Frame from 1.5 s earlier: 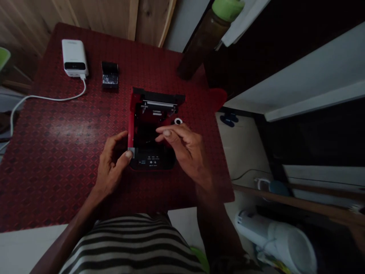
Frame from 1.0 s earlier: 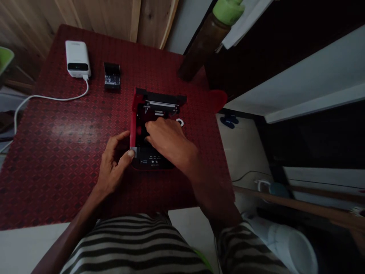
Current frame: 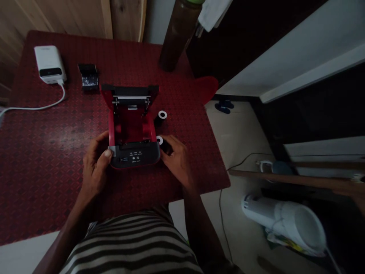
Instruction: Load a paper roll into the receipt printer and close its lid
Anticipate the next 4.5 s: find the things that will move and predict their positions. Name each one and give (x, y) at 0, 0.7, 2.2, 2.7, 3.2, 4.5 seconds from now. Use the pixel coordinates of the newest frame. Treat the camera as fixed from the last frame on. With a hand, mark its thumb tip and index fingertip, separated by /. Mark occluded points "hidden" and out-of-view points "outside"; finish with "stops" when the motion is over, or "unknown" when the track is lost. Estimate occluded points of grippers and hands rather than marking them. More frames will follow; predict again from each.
black paper roll with white end: (161, 117) (163, 118) (127, 131) (126, 132) (129, 131) hidden
left hand: (111, 148)/(112, 134) (111, 148)/(113, 134) (112, 148)/(113, 134) (111, 148)/(112, 134) (91, 94)/(100, 88) (112, 142)/(111, 130)
right hand: (157, 148)/(152, 142) (163, 126)/(163, 116) (136, 127)/(130, 134) (134, 138)/(123, 149) (141, 135)/(131, 143) (146, 159)/(148, 137)

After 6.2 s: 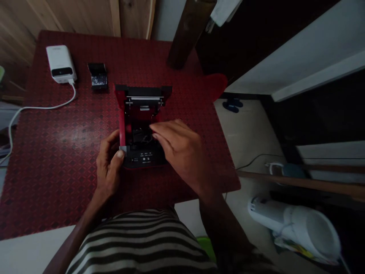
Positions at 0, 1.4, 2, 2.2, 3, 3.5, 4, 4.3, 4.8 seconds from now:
black paper roll with white end: (172, 139) (172, 139) (172, 139) (172, 140) (136, 131) (137, 133) (133, 132) (135, 132) (142, 137)
black paper roll with white end: (142, 134) (173, 115) stops
left hand: (123, 148)/(123, 133) (121, 148)/(122, 132) (121, 148)/(122, 132) (121, 148)/(122, 132) (122, 149)/(122, 132) (122, 149)/(123, 133) (122, 149)/(122, 132) (118, 146)/(121, 132) (119, 94)/(122, 104)
right hand: (156, 132)/(144, 134) (164, 117)/(169, 114) (174, 147)/(168, 138) (167, 146)/(163, 137) (148, 133)/(135, 132) (146, 130)/(138, 136) (145, 137)/(130, 147) (141, 136)/(138, 148) (152, 144)/(142, 147)

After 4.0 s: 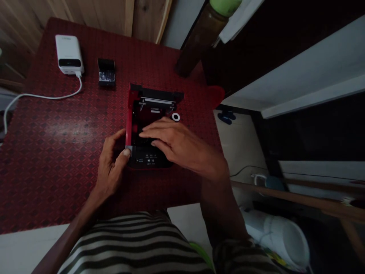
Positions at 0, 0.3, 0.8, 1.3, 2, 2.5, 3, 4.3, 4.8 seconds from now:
black paper roll with white end: (146, 132) (146, 132) (151, 138) hidden hidden hidden hidden (148, 131) (148, 131)
left hand: (127, 147)/(128, 131) (125, 145)/(126, 130) (136, 93)/(134, 102) (136, 136)/(128, 119) (132, 142)/(126, 127) (134, 146)/(129, 128) (132, 145)/(130, 126) (128, 144)/(130, 129) (127, 144)/(129, 129)
right hand: (151, 138)/(135, 147) (147, 137)/(143, 148) (159, 146)/(148, 148) (159, 147)/(149, 149) unknown

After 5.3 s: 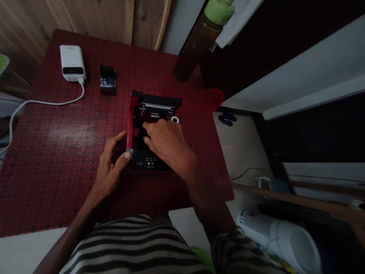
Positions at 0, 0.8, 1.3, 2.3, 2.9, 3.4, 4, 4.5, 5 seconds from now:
black paper roll with white end: (145, 134) (181, 157) (178, 157) stops
black paper roll with white end: (175, 120) (175, 120) (175, 120) (146, 134) (145, 136) (147, 136) (150, 141) hidden hidden
left hand: (131, 149)/(130, 134) (129, 149)/(130, 132) (131, 149)/(129, 133) (133, 149)/(131, 134) (132, 149)/(131, 134) (131, 149)/(130, 134) (135, 90)/(134, 101) (138, 140)/(129, 121) (138, 140)/(132, 122)
right hand: (146, 134)/(140, 136) (173, 162)/(168, 152) (178, 135)/(179, 123) (154, 138)/(145, 138) (152, 134)/(145, 138) (154, 143)/(139, 148) (160, 149)/(149, 151) (163, 151)/(152, 153) (159, 156)/(149, 152)

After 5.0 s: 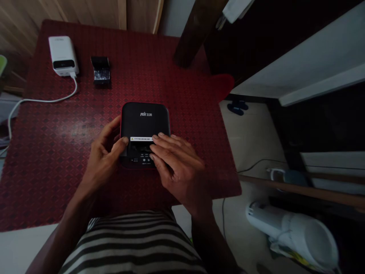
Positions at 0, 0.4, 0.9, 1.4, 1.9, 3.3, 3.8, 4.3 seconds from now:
black and red receipt printer: (145, 135) (145, 138) (144, 134) (144, 134) (144, 128) stops
black paper roll with white end: hidden hidden hidden hidden (142, 128) (193, 103) (178, 118) (177, 117)
left hand: (131, 136)/(125, 117) (129, 146)/(123, 126) (125, 142)/(121, 122) (126, 141)/(125, 124) (124, 143)/(121, 124) stops
right hand: (154, 152)/(142, 148) (150, 165)/(173, 136) (150, 160)/(171, 131) (151, 159)/(176, 131) (158, 157)/(166, 135) (183, 112)/(190, 103) (172, 125)/(174, 115) (181, 155)/(178, 150)

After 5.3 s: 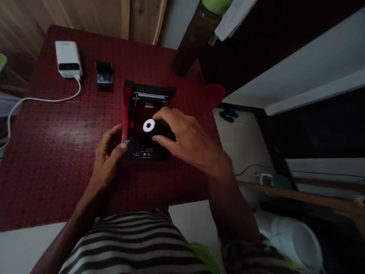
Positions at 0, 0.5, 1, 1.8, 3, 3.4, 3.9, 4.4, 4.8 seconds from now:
black paper roll with white end: (152, 129) (141, 128) (142, 127) (145, 130) hidden hidden hidden hidden (146, 127)
left hand: (128, 141)/(125, 127) (128, 141)/(125, 127) (128, 141)/(125, 127) (132, 80)/(129, 85) (133, 133)/(126, 116) (133, 134)/(126, 116) (129, 143)/(124, 124) stops
right hand: (158, 135)/(148, 127) (148, 128)/(138, 132) (148, 132)/(133, 140) (152, 139)/(147, 146) (152, 138)/(143, 146) (152, 140)/(143, 145) (155, 161)/(171, 139) (153, 160)/(164, 144) (159, 159)/(168, 141)

